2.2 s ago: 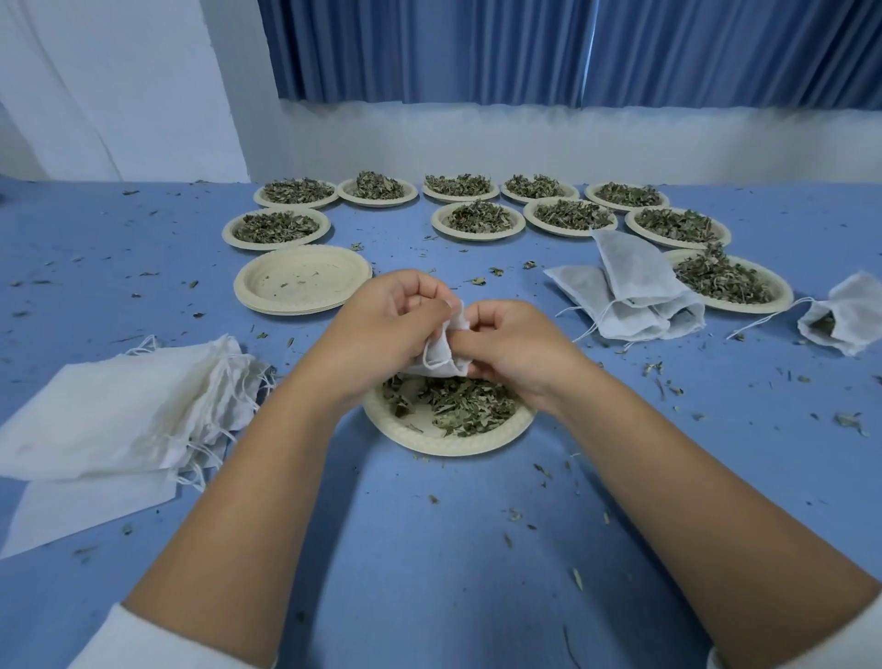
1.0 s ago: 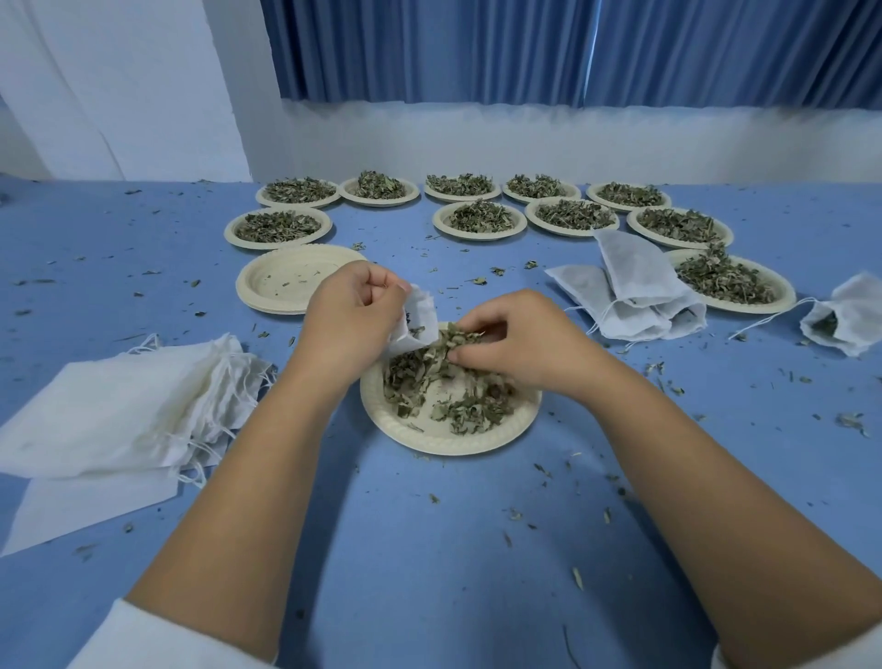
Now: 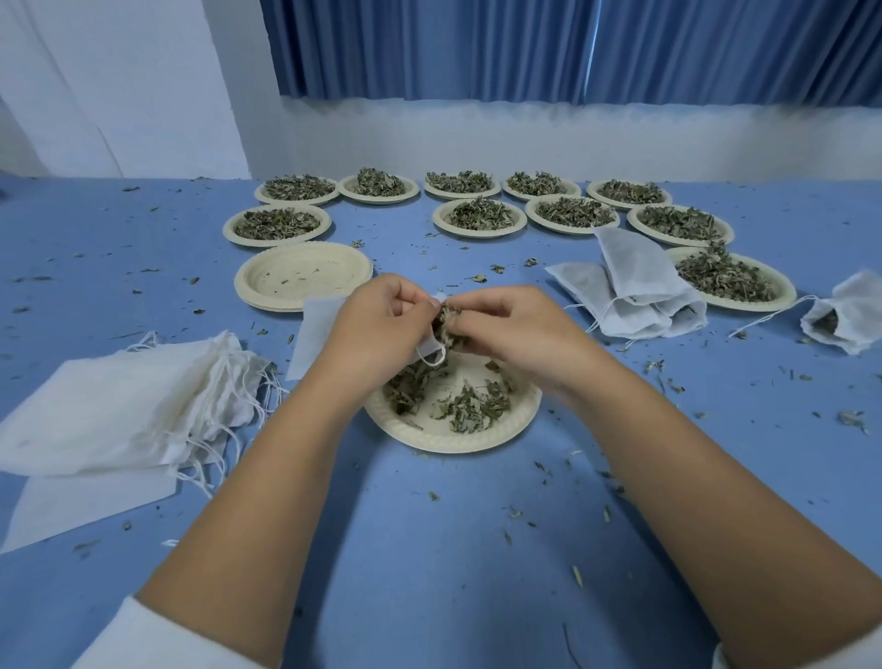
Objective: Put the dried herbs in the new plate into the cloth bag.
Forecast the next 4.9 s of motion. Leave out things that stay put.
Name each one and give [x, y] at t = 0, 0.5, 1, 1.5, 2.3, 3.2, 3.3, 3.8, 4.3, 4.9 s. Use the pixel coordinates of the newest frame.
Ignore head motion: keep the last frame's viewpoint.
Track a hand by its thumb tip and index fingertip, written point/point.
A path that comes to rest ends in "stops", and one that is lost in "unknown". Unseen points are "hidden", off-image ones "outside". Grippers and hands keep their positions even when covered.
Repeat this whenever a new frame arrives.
white drawstring cloth bag: [425, 342] [436, 347] [435, 338] [440, 348] [410, 313] [415, 315] [415, 316] [415, 317] [417, 320] [337, 321]
clump of dried herbs: [473, 406] [473, 406] [473, 406] [473, 406] [473, 406] [427, 400] [424, 399] [428, 400] [465, 326] [467, 332]
left hand: [430, 296]/[432, 303] [446, 305]/[449, 314] [439, 301]/[449, 306] [454, 308]/[454, 319] [385, 279]/[395, 282] [394, 282]/[403, 287] [394, 282]/[402, 287] [396, 283]/[404, 288] [402, 288]/[412, 294] [450, 314]/[451, 324]
right hand: [444, 323]/[434, 311] [441, 341]/[440, 332] [440, 316]/[461, 305] [445, 328]/[441, 331] [462, 352]/[421, 379] [439, 432]/[407, 364] [432, 432]/[401, 361] [414, 421]/[399, 397] [451, 340]/[447, 326] [445, 348]/[451, 350]

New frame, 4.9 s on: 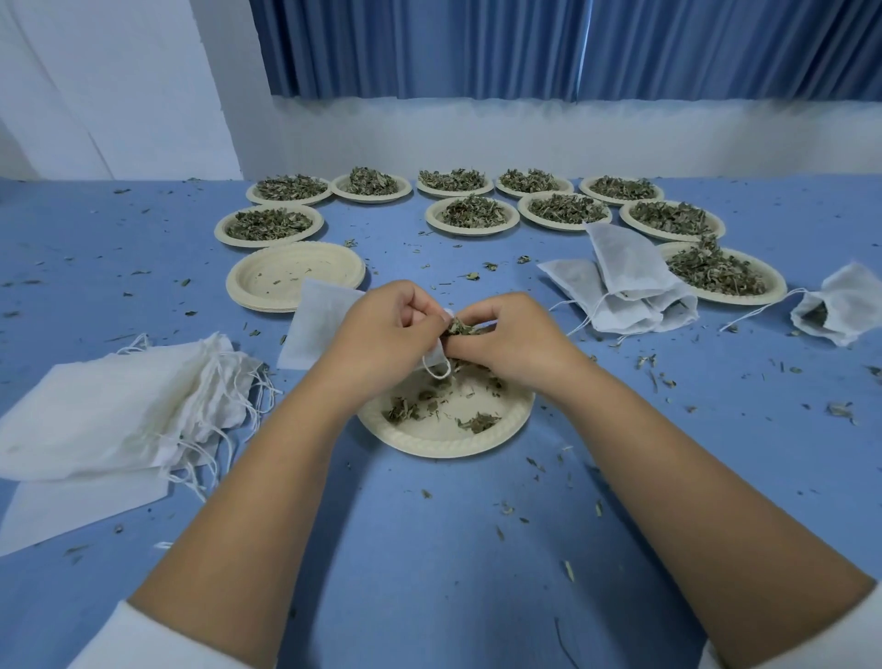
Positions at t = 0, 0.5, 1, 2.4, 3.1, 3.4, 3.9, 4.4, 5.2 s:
white drawstring cloth bag: [328, 320] [320, 326] [309, 329] [424, 328] [444, 354] [427, 326] [425, 322] [442, 340] [423, 321]
clump of dried herbs: [459, 330] [449, 322] [436, 326] [444, 339] hidden hidden hidden hidden hidden
left hand: [442, 312]/[443, 322] [431, 301]/[434, 308] [421, 298]/[426, 303] [425, 291]/[431, 298] [462, 315]/[462, 323] [423, 290]/[429, 298] [416, 289]/[426, 295] [454, 306]/[462, 320] [407, 286]/[417, 292]
right hand: [438, 346]/[443, 348] [435, 324]/[441, 314] [432, 325]/[440, 298] [425, 320]/[430, 320] [450, 346]/[449, 334] [434, 309]/[426, 321] [418, 334]/[424, 312] [432, 340]/[427, 332] [466, 359]/[417, 378]

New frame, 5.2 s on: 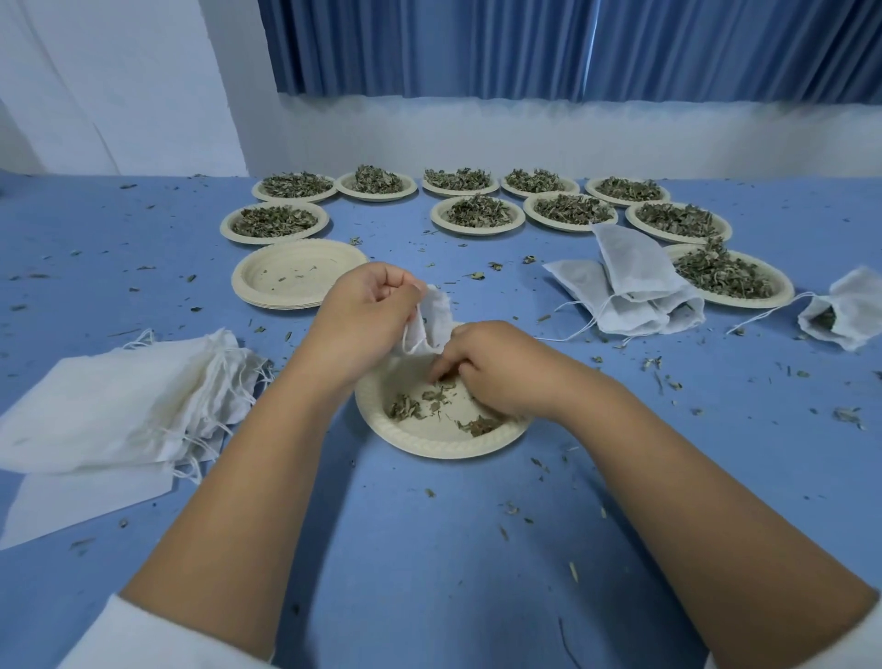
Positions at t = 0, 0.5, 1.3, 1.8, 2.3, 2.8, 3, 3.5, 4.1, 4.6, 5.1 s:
clump of dried herbs: [407, 406] [407, 406] [407, 406] [415, 407] [448, 386] [450, 294] [444, 297] [452, 318] [444, 317] hidden hidden
right hand: [471, 358]/[422, 377] [486, 362]/[472, 377] [437, 410]/[410, 379] [401, 428]/[377, 409] [427, 386]/[419, 372] [449, 289]/[450, 277] [442, 298]/[442, 284] [446, 323]/[439, 308] [448, 332]/[428, 302] [435, 331]/[418, 326] [444, 323]/[442, 315]

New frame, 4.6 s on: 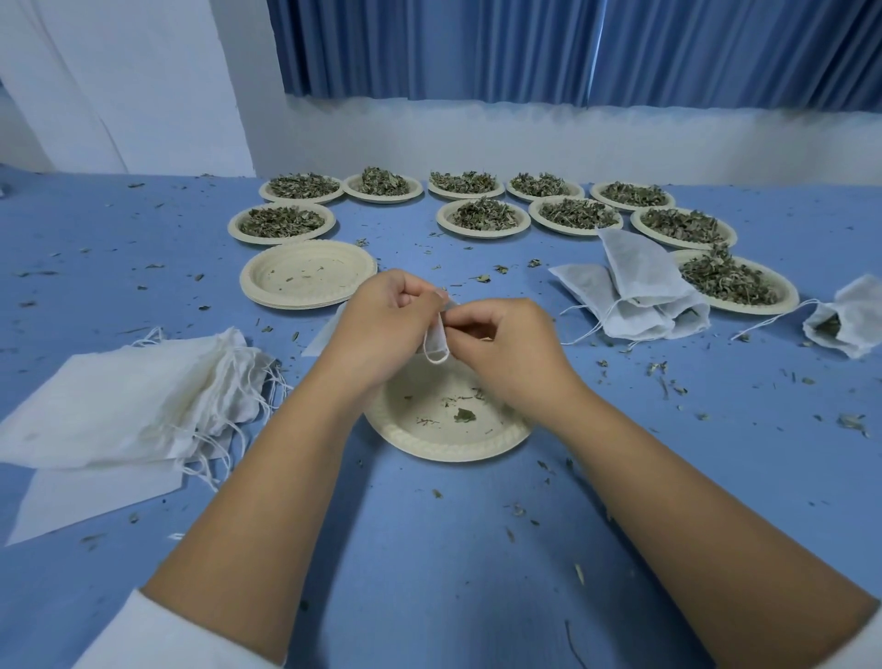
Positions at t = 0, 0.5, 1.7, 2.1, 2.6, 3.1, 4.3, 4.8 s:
white drawstring cloth bag: [436, 334] [437, 332] [435, 318] [435, 319] [432, 325] [442, 311] [470, 334] [450, 308]
left hand: [433, 296]/[445, 299] [435, 295]/[443, 301] [421, 280]/[426, 287] [421, 278]/[424, 288] [430, 286]/[438, 292] [431, 273]/[432, 286] [467, 297]/[471, 310] [431, 277]/[437, 285]
right hand: [442, 333]/[426, 328] [452, 326]/[450, 317] [457, 423]/[445, 398] [461, 408]/[436, 413] [441, 326]/[439, 317] [450, 306]/[475, 275] [453, 355]/[446, 334] [454, 319]/[454, 323]

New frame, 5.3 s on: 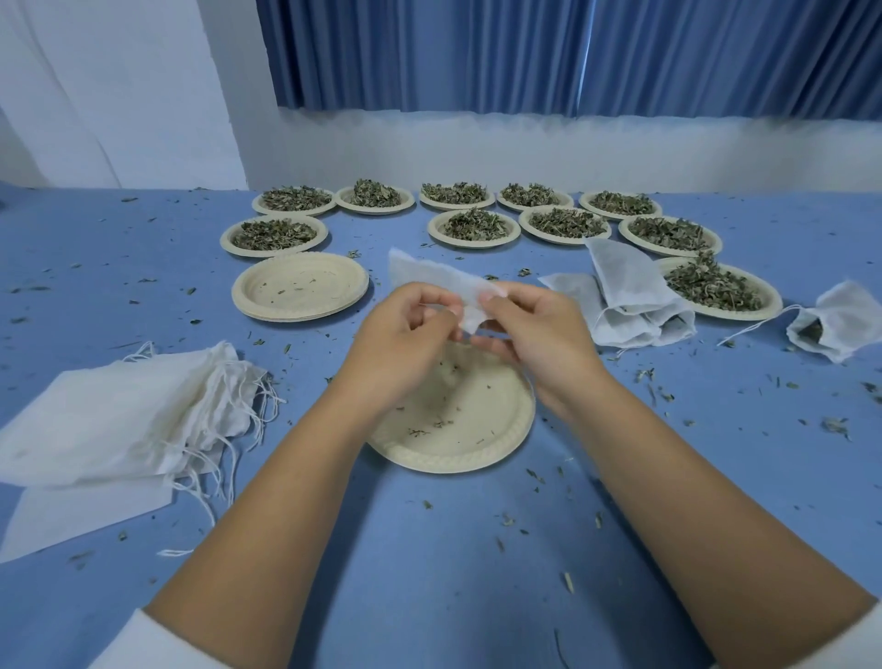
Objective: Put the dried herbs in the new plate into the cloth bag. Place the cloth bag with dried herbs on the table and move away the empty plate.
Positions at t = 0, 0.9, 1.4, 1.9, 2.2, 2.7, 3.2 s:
white drawstring cloth bag: [444, 287] [509, 300] stops
beige paper plate: [446, 403] [435, 391] [366, 331] [281, 272] [274, 275] [266, 279] [266, 279]
left hand: [454, 307]/[461, 304] [369, 359]/[363, 354] [296, 306]/[295, 293] [282, 280]/[281, 261] [323, 287]/[334, 287] [366, 298]/[378, 302] [365, 303]/[379, 304]
right hand: [484, 297]/[469, 297] [491, 333]/[525, 357] [446, 327]/[443, 313] [354, 281]/[364, 288] [347, 280]/[353, 294] [444, 260]/[444, 261] [450, 262]/[457, 258]

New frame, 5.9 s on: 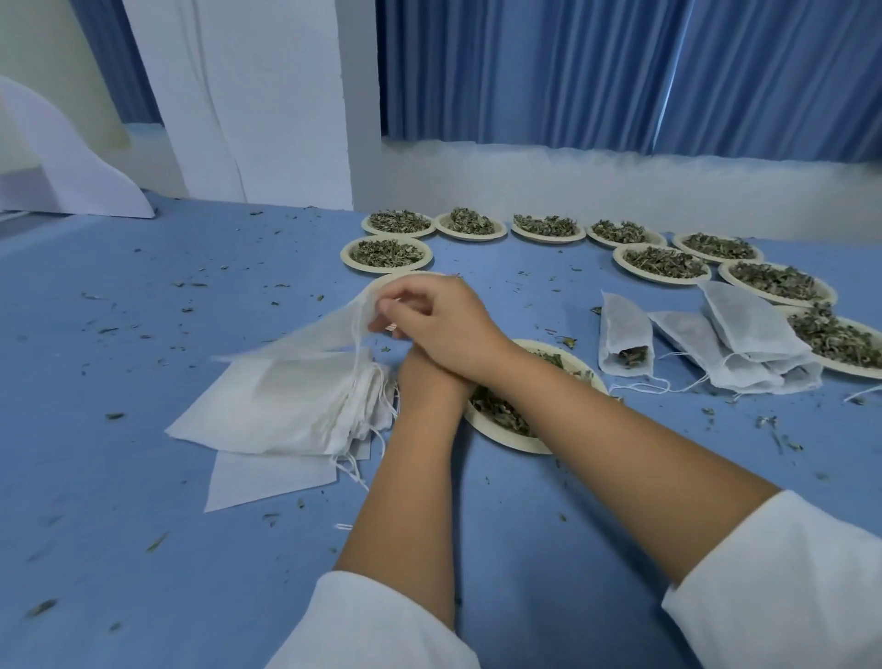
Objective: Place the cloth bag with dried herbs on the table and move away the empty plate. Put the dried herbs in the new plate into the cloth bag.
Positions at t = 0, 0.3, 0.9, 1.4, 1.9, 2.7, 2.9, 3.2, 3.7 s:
white drawstring cloth bag: [314, 335] [432, 284] [488, 300] [498, 302] [482, 291] [485, 332] stops
clump of dried herbs: hidden hidden hidden hidden hidden [527, 378] [522, 379] [532, 373] [544, 326]
right hand: [389, 305]/[378, 310] [516, 278]/[494, 273] [546, 301]/[542, 293] [521, 309]/[539, 303] [521, 311]/[514, 314] [498, 398]/[506, 362] [507, 392]/[508, 361] [516, 381]/[513, 366] [527, 341]/[528, 334]

